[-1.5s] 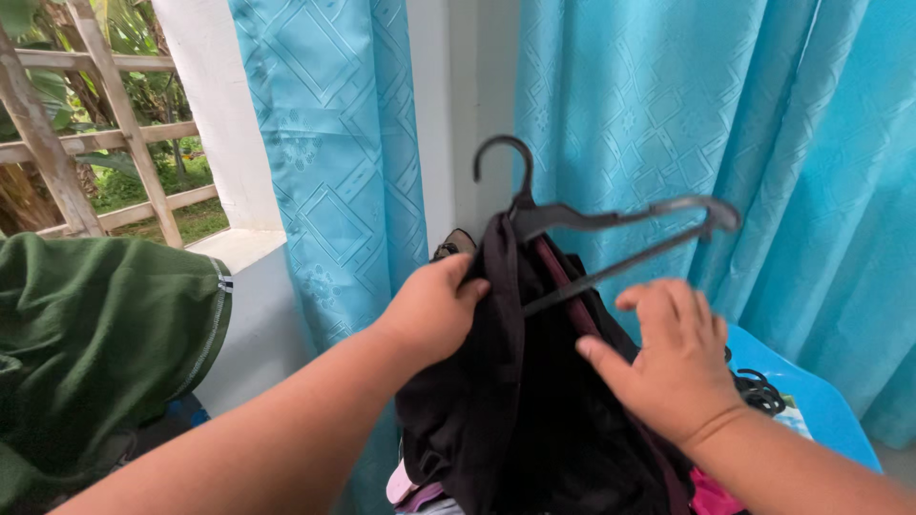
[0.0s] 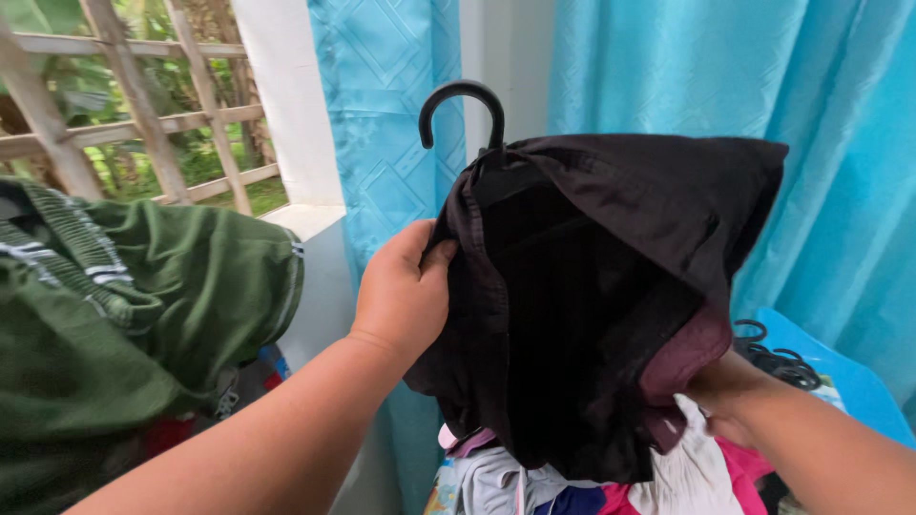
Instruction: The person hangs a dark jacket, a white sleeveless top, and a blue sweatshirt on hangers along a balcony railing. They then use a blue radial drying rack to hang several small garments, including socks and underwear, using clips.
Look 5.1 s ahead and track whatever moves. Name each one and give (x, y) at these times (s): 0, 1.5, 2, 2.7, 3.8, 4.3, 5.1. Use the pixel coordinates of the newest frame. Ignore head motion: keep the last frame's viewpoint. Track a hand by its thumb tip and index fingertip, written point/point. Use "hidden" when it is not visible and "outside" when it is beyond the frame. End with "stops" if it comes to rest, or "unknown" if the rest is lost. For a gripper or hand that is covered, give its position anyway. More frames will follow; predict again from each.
dark jacket: (587, 300) outside outside outside outside outside outside
black plastic hanger: (504, 175) (22, 412) outside outside hidden outside outside
left hand: (448, 244)/(449, 232) outside outside unknown
right hand: (649, 370)/(648, 345) (341, 368)/(350, 326) outside outside unknown

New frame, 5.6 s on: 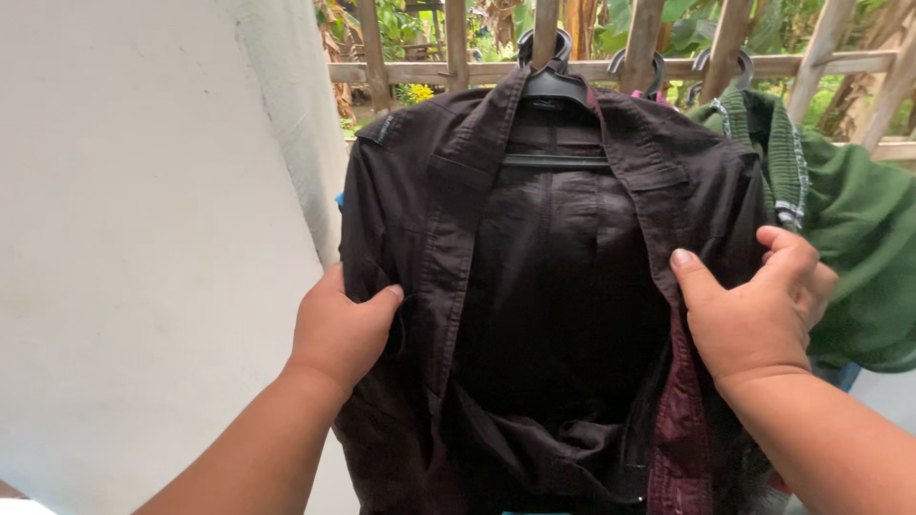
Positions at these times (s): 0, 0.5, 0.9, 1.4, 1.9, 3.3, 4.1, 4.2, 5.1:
left hand: (394, 289)/(381, 271) (356, 295)/(296, 255) (495, 344)/(494, 252) (507, 361)/(515, 267) (518, 395)/(538, 302) outside unknown
right hand: (681, 262)/(770, 234) (753, 266)/(800, 217) (579, 353)/(584, 274) (583, 399)/(592, 306) (647, 461)/(661, 355) outside unknown

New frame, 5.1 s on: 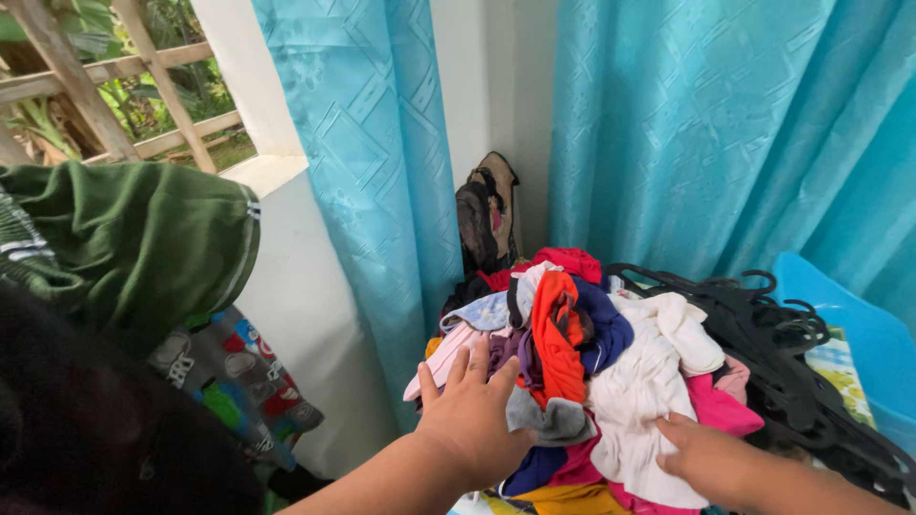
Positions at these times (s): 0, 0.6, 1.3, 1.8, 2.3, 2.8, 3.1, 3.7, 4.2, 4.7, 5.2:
white sleeveless top: (647, 386) (629, 381) (609, 254) (600, 222) (589, 263) (586, 301) (601, 314) (585, 319) (603, 284) (523, 267) (544, 281)
left hand: (531, 441)/(510, 359) (636, 377)/(644, 348) (583, 150)/(624, 158) (507, 57)/(567, 69) (409, 64)/(487, 79) (521, 225)/(478, 236) (629, 307)/(592, 301) (575, 190)/(603, 191) (612, 396)/(595, 355) (433, 114)/(441, 134) (478, 117)/(462, 129)
right hand: (649, 441)/(644, 434) (688, 308)/(641, 308) (633, 316)/(668, 275) (717, 141)/(672, 146) (780, 139)/(739, 141) (764, 116)/(709, 126) (729, 98)/(696, 104) (587, 243)/(586, 227) (718, 103)/(678, 109) (780, 147)/(728, 173) (766, 170)/(747, 194)

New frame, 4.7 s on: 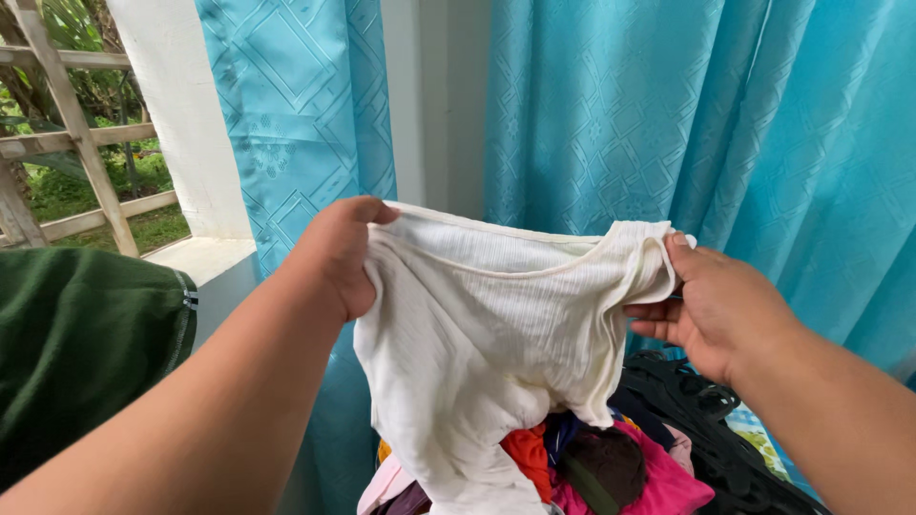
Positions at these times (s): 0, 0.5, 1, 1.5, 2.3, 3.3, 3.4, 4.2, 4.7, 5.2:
white sleeveless top: (487, 351) (506, 362) (532, 417) (577, 429) (596, 479) (586, 471) (590, 472) (550, 430) (530, 421) (529, 419)
black plastic hanger: hidden hidden hidden hidden (738, 436) (709, 406) (706, 402) (616, 298) (551, 306) (538, 313)
left hand: (392, 212)/(397, 229) (432, 215)/(414, 224) (522, 292)/(535, 305) (617, 334)/(614, 352) (624, 378)/(608, 393) (612, 367)/(601, 386) (611, 370)/(602, 390) (483, 325)/(512, 334) (414, 313)/(437, 320) (388, 319)/(388, 332)
right hand: (675, 238)/(640, 258) (667, 255)/(656, 274) (650, 346)/(647, 350) (732, 407)/(731, 417) (759, 486)/(761, 463) (744, 436)/(741, 421) (743, 432)/(746, 415) (665, 395)/(648, 374) (604, 321)/(608, 346) (578, 309)/(596, 317)

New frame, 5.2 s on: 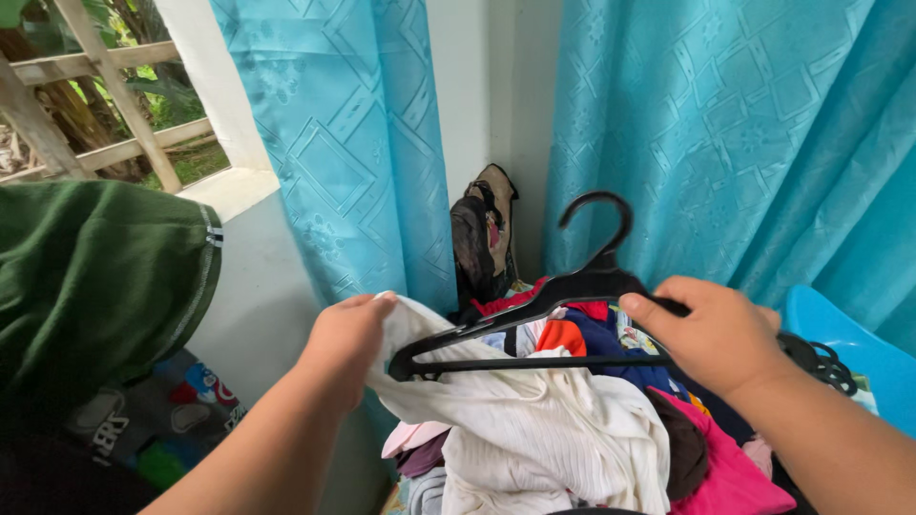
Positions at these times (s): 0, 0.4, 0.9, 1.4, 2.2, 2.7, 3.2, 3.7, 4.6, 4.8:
white sleeveless top: (544, 429) (538, 433) (538, 430) (533, 442) (554, 410) (557, 384) (551, 387) (556, 386) (545, 403) (549, 399)
black plastic hanger: (580, 298) (510, 298) (469, 259) (476, 270) (460, 278) (443, 273) (429, 287) (435, 284) (482, 288) (467, 272)
left hand: (389, 294)/(395, 305) (467, 313)/(464, 321) (424, 306)/(422, 309) (435, 318)/(438, 325) (417, 324)/(414, 341) (399, 320)/(399, 336) (383, 334)/(375, 358) (384, 330)/(381, 352) (432, 320)/(420, 320) (409, 308)/(405, 315)
right hand: (630, 306)/(656, 313) (553, 302)/(573, 302) (556, 362)/(565, 357) (562, 422)/(548, 378) (641, 331)/(655, 324) (684, 274)/(688, 281) (666, 288)/(636, 297) (660, 286)/(634, 309) (596, 280)/(597, 278) (650, 255)/(644, 243)

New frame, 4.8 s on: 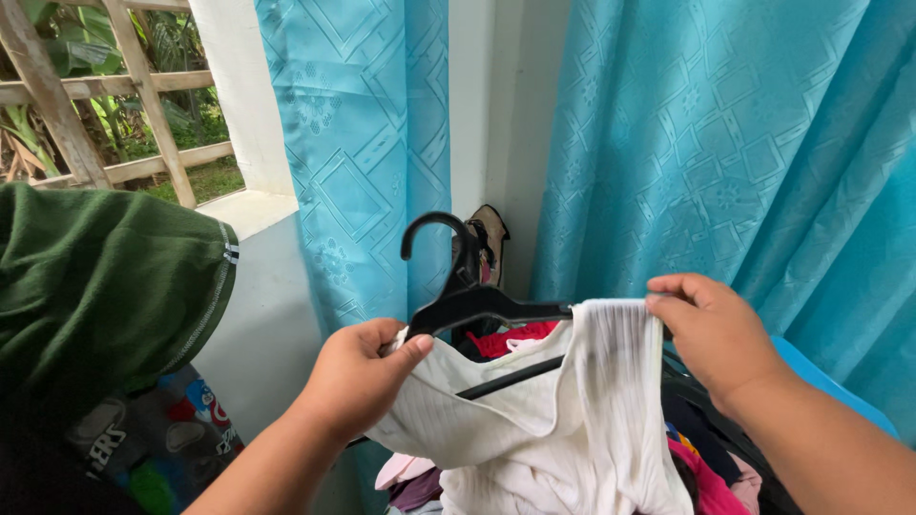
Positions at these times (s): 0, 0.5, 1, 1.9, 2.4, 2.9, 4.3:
white sleeveless top: (558, 436) (526, 442) (488, 470) (538, 499) outside outside (14, 379)
black plastic hanger: (479, 309) (447, 294) (432, 287) (518, 255) (485, 200) outside outside
left hand: (428, 340)/(420, 348) (387, 328)/(382, 340) (321, 353)/(324, 344) (369, 394)/(363, 391) outside outside outside
right hand: (652, 301)/(645, 290) (608, 312)/(617, 277) (596, 327)/(592, 302) (530, 405)/(527, 368) (514, 380)/(519, 363) (5, 436)/(31, 410) outside/(3, 212)

